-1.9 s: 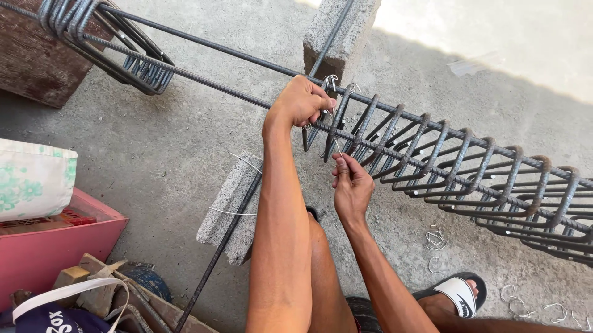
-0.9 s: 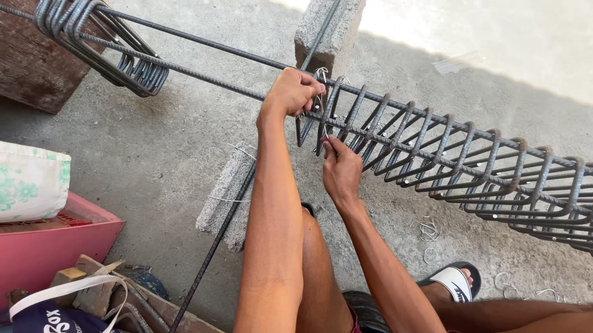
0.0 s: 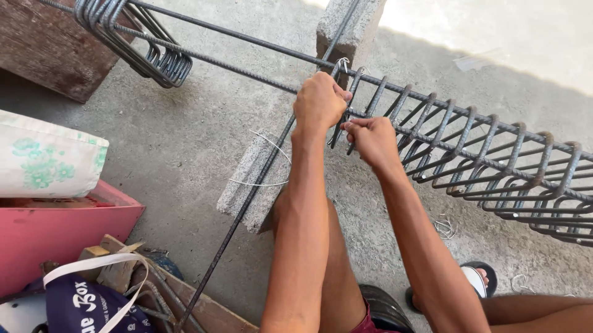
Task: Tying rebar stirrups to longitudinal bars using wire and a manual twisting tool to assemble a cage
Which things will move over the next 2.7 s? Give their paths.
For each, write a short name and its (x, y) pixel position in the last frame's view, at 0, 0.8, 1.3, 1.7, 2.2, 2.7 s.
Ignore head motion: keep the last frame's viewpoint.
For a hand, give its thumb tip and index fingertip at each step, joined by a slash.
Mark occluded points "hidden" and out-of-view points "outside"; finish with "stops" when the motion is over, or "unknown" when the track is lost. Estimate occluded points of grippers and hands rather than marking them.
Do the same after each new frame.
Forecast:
silver tie wire: (347, 117) (351, 115) (350, 106) hidden hidden hidden
left hand: (349, 99)/(348, 101) (344, 113)/(349, 113) (350, 127)/(353, 120) (356, 110)/(351, 107) (357, 109)/(351, 106) (351, 107)/(347, 109)
right hand: (348, 130)/(344, 134) (359, 125)/(359, 145) (355, 99)/(356, 108) (380, 71)/(377, 72) (356, 104)/(361, 73) (350, 102)/(352, 78)

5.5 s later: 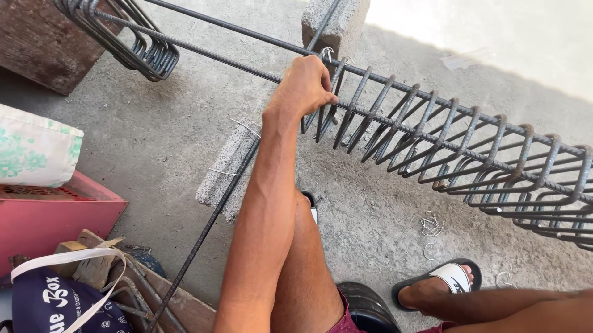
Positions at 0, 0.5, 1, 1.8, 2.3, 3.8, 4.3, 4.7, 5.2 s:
metal wire-twisting hook tool: hidden (372, 193) (359, 187) (366, 182) (369, 183) (392, 176) (408, 165) (399, 166) (404, 165)
left hand: (337, 100)/(331, 97) (339, 102)/(338, 100) (339, 102)/(335, 101) (339, 101)/(335, 100) (332, 90)/(331, 93) (328, 88)/(324, 96) (342, 97)/(331, 96) (333, 93)/(328, 98) (330, 86)/(324, 99)
right hand: (573, 298)/(476, 255) (437, 227)/(369, 205) (415, 228)/(357, 198) (426, 225)/(365, 196) (405, 242)/(370, 199) (444, 234)/(404, 191) (479, 176)/(416, 174) (443, 208)/(417, 173) (469, 202)/(418, 177)

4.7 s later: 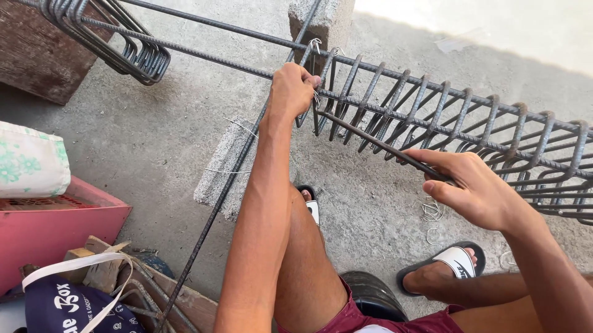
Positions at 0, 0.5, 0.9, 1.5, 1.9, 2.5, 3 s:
metal wire-twisting hook tool: (387, 148) (392, 145) (386, 159) (405, 142) (375, 156) (412, 157) (392, 104)
left hand: (319, 81)/(315, 87) (316, 74)/(311, 88) (314, 76)/(304, 87) (313, 88)/(324, 80) (308, 97)/(323, 84) (325, 104)/(319, 78) (330, 90)/(317, 70)
right hand: (431, 184)/(407, 154) (457, 177)/(408, 158) (429, 208)/(403, 171) (472, 143)/(412, 149) (431, 194)/(393, 169) (482, 205)/(433, 176) (403, 163)/(397, 134)

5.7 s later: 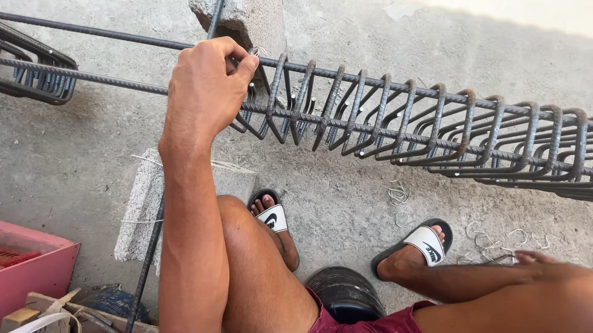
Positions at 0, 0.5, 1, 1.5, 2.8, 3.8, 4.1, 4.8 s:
bent silver tie wire: (397, 193) (397, 193) (397, 193) (391, 193) (384, 194) (414, 185) (419, 172) (431, 146)
left hand: (251, 63)/(247, 67) (251, 59)/(244, 63) (280, 57)/(271, 60) (250, 62)/(247, 76) (266, 59)/(258, 70) (424, 158)/(422, 158) (441, 146)/(443, 142) (422, 119)/(417, 126)
right hand: (568, 254)/(562, 248) (513, 245)/(514, 242) (407, 203)/(408, 193) (395, 210)/(393, 200) (393, 198)/(398, 207) (417, 158)/(403, 173) (432, 166)/(411, 159) (408, 167)/(399, 171)

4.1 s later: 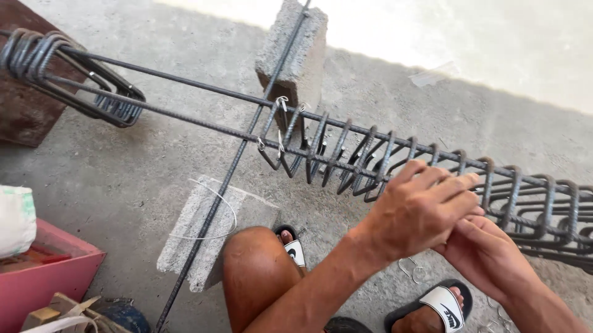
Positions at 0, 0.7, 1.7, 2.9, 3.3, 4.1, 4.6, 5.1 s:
bent silver tie wire: (472, 259) (484, 234) (590, 249) (515, 213) (549, 219) (557, 214) (577, 220) outside
left hand: (471, 203)/(473, 199) (453, 175)/(447, 180) (471, 195)/(468, 189) (441, 154)/(435, 171) (442, 170)/(417, 195) (439, 166)/(430, 200) (463, 192)/(438, 216) (448, 171)/(444, 208)
right hand: (458, 218)/(436, 208) (434, 217)/(425, 220) (429, 218)/(430, 239) (439, 211)/(427, 211) (442, 198)/(437, 211) (450, 181)/(447, 203) (452, 208)/(454, 235) (462, 199)/(454, 222)

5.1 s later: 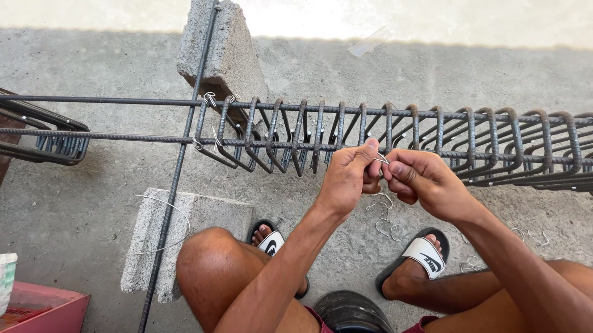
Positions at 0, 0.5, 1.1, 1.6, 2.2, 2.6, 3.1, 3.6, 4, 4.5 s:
bent silver tie wire: (383, 159) (381, 161) hidden hidden (378, 158) (377, 148) (371, 150) (370, 158) (354, 161) (367, 156)
left hand: (372, 138)/(376, 173) (378, 145)/(377, 182) (376, 142)/(367, 178) (377, 164)/(371, 196) (371, 142)/(373, 163) (364, 124)/(378, 144) (356, 120)/(373, 141) (366, 127)/(379, 149) (349, 128)/(357, 154) (362, 131)/(369, 156)
right hand: (391, 161)/(390, 184) (388, 161)/(401, 190) (385, 166)/(381, 168) (393, 189)/(385, 194) (393, 171)/(395, 170) (397, 155)/(395, 158) (385, 161)/(385, 171) (373, 193)/(372, 178) (364, 192)/(357, 189) (376, 167)/(367, 191)

